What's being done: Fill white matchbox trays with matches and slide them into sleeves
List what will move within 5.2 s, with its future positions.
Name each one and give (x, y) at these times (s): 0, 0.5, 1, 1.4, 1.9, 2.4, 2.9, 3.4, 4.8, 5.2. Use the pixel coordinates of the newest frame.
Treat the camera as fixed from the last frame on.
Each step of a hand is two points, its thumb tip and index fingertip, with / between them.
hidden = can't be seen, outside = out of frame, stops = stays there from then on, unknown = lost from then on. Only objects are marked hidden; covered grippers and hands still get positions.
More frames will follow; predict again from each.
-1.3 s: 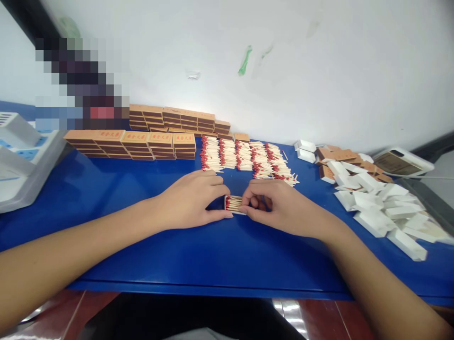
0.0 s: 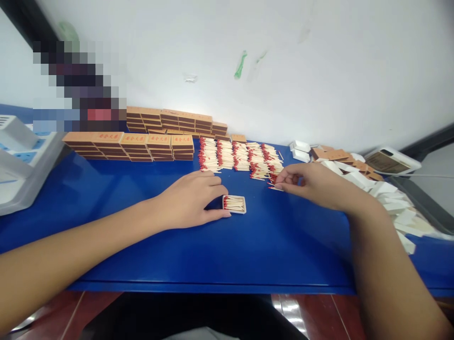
red-tipped matches: (276, 188) (232, 201) (233, 203) (233, 203) (233, 203) (234, 203) hidden hidden hidden hidden
red-tipped match: hidden hidden hidden hidden hidden hidden hidden (275, 189) (272, 193) (232, 205)
right hand: (274, 187)/(281, 190) (228, 203)/(231, 206) (236, 200)/(236, 204) (237, 202)/(241, 205) (237, 203)/(241, 207) (240, 201)/(240, 207) (249, 192)/(246, 196) (278, 190)/(286, 195) (270, 195)/(280, 199) (239, 206)/(241, 209)

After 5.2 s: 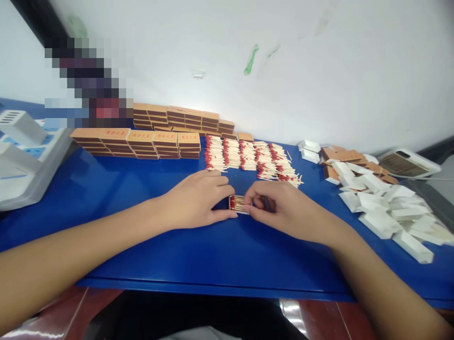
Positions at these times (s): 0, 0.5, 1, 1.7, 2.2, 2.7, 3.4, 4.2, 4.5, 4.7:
red-tipped matches: hidden hidden (282, 189) (282, 186) (277, 188) (277, 187) (264, 192) (241, 207) hidden hidden
right hand: (247, 207)/(249, 210) (289, 183)/(295, 186) (277, 188)/(286, 194) (287, 187)/(294, 190) (282, 188)/(289, 191) (282, 189)/(290, 194) (269, 197)/(275, 202) (251, 208)/(252, 212) (272, 179)/(275, 184) (270, 180)/(271, 184)

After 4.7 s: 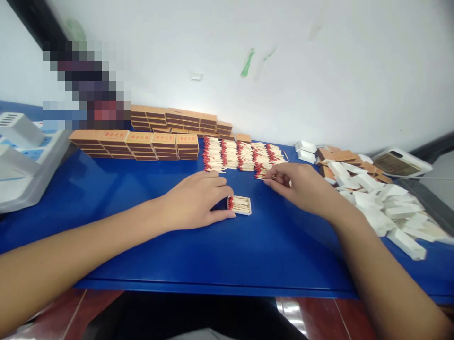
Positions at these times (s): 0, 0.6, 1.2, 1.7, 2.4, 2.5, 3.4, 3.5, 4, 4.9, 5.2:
red-tipped match: (263, 179) (240, 202) (238, 203) hidden hidden hidden hidden hidden hidden hidden hidden
red-tipped match: hidden hidden hidden (267, 177) (242, 199) (240, 203) hidden hidden hidden hidden hidden
red-tipped match: hidden hidden hidden hidden hidden hidden (267, 184) (264, 183) (239, 201) hidden hidden
right hand: (267, 180)/(268, 184) (250, 204)/(251, 208) (245, 203)/(247, 208) (274, 178)/(276, 183) (254, 203)/(254, 206) (252, 207)/(250, 210) (272, 184)/(275, 189) (270, 186)/(271, 189) (246, 202)/(247, 205) (278, 176)/(282, 179) (273, 179)/(277, 184)

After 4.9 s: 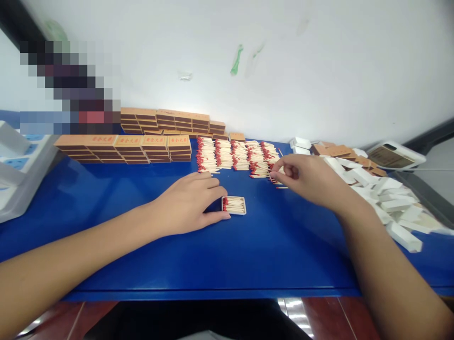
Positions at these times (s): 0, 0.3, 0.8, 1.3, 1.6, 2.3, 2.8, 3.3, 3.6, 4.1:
red-tipped match: hidden (261, 176) (259, 176) (240, 194) (233, 201) hidden hidden hidden hidden hidden
right hand: (273, 174)/(276, 178) (267, 178)/(272, 182) (269, 176)/(270, 181) (244, 194)/(248, 197) (240, 202)/(241, 204) (233, 198)/(238, 200) (233, 198)/(239, 198) (232, 200)/(238, 202) stops

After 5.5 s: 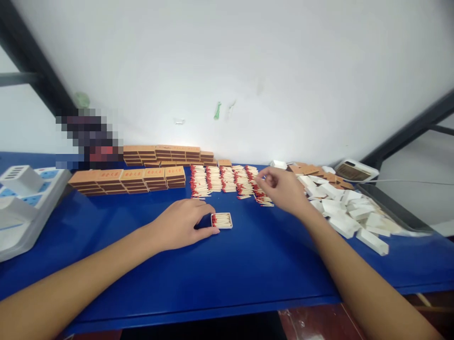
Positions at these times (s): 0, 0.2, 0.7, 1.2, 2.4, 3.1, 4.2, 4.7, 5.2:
white matchbox tray with matches: (222, 221) (222, 221) (221, 220) (214, 194) (215, 191) hidden hidden hidden hidden
orange matchbox sleeve: (224, 162) (224, 162) (223, 161) (233, 188) (232, 187) (217, 215) (145, 153) (70, 173) (77, 174)
left hand: (217, 230)/(214, 218) (217, 229)/(214, 216) (217, 230)/(214, 217) (211, 203)/(205, 195) (212, 201)/(205, 187) (223, 237)/(217, 200) (143, 160)/(132, 146) (94, 167)/(84, 164) unknown
right hand: (257, 179)/(258, 183) (239, 172)/(242, 178) (224, 157)/(229, 158) (234, 181)/(241, 191) (232, 183)/(226, 180) (220, 207)/(203, 205) (229, 194)/(231, 205) (228, 194)/(233, 209) (226, 200)/(232, 212)

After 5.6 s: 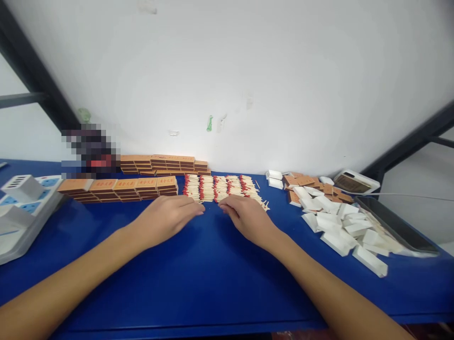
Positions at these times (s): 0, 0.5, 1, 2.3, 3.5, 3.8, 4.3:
white matchbox tray: (276, 183) (276, 183) (250, 180) (210, 260) (203, 238) (201, 231) (201, 228)
red-tipped match: hidden hidden hidden hidden (217, 217) (218, 211) (204, 226)
left hand: (199, 211)/(202, 212) (193, 212)/(193, 210) (195, 219)/(200, 207) (209, 279)/(200, 254) (202, 249)/(196, 234) (201, 241)/(194, 228) (201, 237)/(193, 227)
right hand: (223, 207)/(221, 212) (272, 181)/(274, 183) (257, 187)/(256, 190) (197, 210)/(197, 208) (223, 214)/(228, 219) (224, 210)/(227, 215) (212, 223)/(214, 226)

